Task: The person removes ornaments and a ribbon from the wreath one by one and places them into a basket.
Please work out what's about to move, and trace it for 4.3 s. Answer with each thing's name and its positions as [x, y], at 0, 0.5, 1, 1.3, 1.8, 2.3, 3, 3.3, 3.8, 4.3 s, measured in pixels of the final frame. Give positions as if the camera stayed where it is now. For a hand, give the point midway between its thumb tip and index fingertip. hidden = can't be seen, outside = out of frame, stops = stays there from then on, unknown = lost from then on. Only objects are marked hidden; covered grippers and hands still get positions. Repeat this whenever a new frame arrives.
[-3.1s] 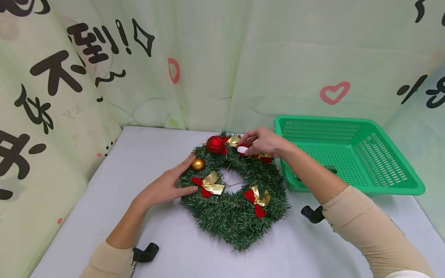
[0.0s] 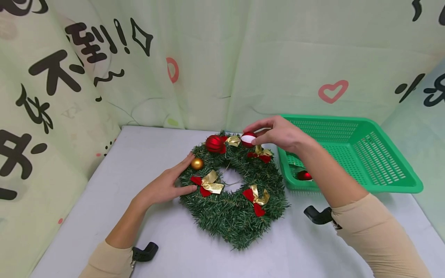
red and white ball ornament: [249, 140] [255, 135] [265, 131] [270, 130] [276, 131] [285, 133] [295, 137] [296, 140] [297, 145] [298, 146]
right hand: [254, 138] [261, 132] [269, 128] [274, 126] [280, 128] [290, 129] [298, 133] [299, 135] [300, 140] [301, 142]

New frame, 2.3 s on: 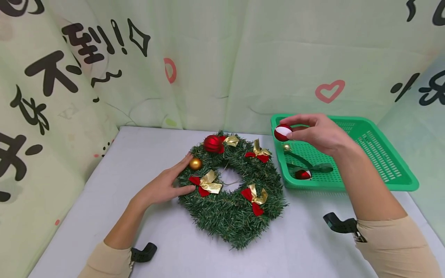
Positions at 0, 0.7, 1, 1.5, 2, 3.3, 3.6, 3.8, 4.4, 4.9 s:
red and white ball ornament: [283, 133] [292, 136] [293, 139] [294, 144] [296, 146] [291, 162] stops
right hand: [287, 129] [295, 132] [296, 135] [298, 140] [298, 142] [302, 143] [302, 144] [301, 144] [299, 142] [294, 140]

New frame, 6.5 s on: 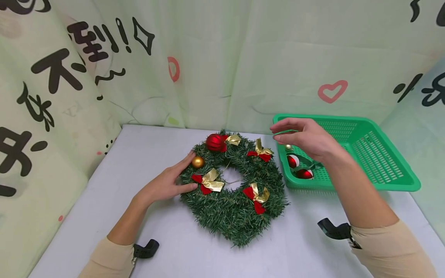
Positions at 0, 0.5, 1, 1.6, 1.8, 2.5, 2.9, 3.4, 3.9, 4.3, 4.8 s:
right hand: [277, 134] [267, 133] [255, 132] [244, 132] [239, 133] [222, 141] [213, 148] [211, 155] [206, 156] stops

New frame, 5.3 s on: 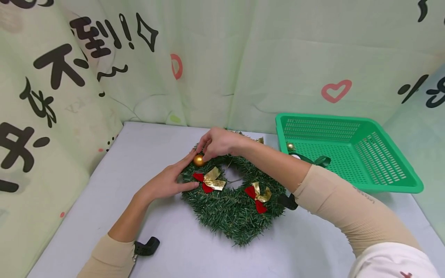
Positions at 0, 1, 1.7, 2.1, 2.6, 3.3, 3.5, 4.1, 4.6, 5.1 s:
gold ball ornament: [200, 160] [200, 161] [202, 158] [202, 157] [208, 153] [217, 150] [223, 149] [241, 146] [255, 140] [273, 133]
right hand: [206, 158] [206, 161] [208, 158] [209, 157] [215, 154] [223, 150] [230, 149] [248, 147] [261, 141] [278, 135]

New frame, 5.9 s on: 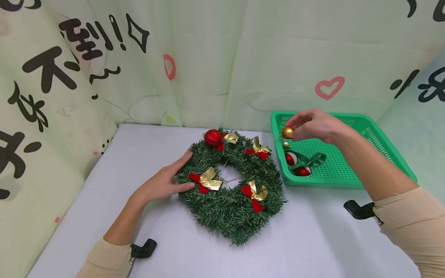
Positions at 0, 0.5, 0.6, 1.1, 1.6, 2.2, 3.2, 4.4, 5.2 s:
gold ball ornament: [288, 133] [297, 141] [297, 142] [301, 148] [303, 159] [303, 159] [303, 159] [303, 159] hidden
right hand: [292, 131] [300, 139] [301, 140] [305, 146] [307, 146] [304, 144] [288, 131] [258, 129] [239, 130]

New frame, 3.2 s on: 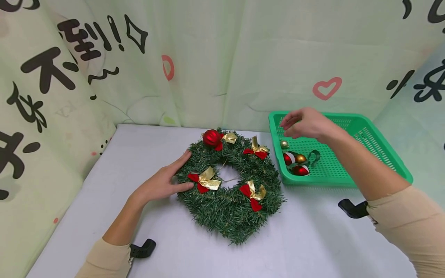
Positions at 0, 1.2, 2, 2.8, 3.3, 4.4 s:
right hand: [286, 131] [256, 129] [238, 130] [224, 130] [218, 130] [215, 136]

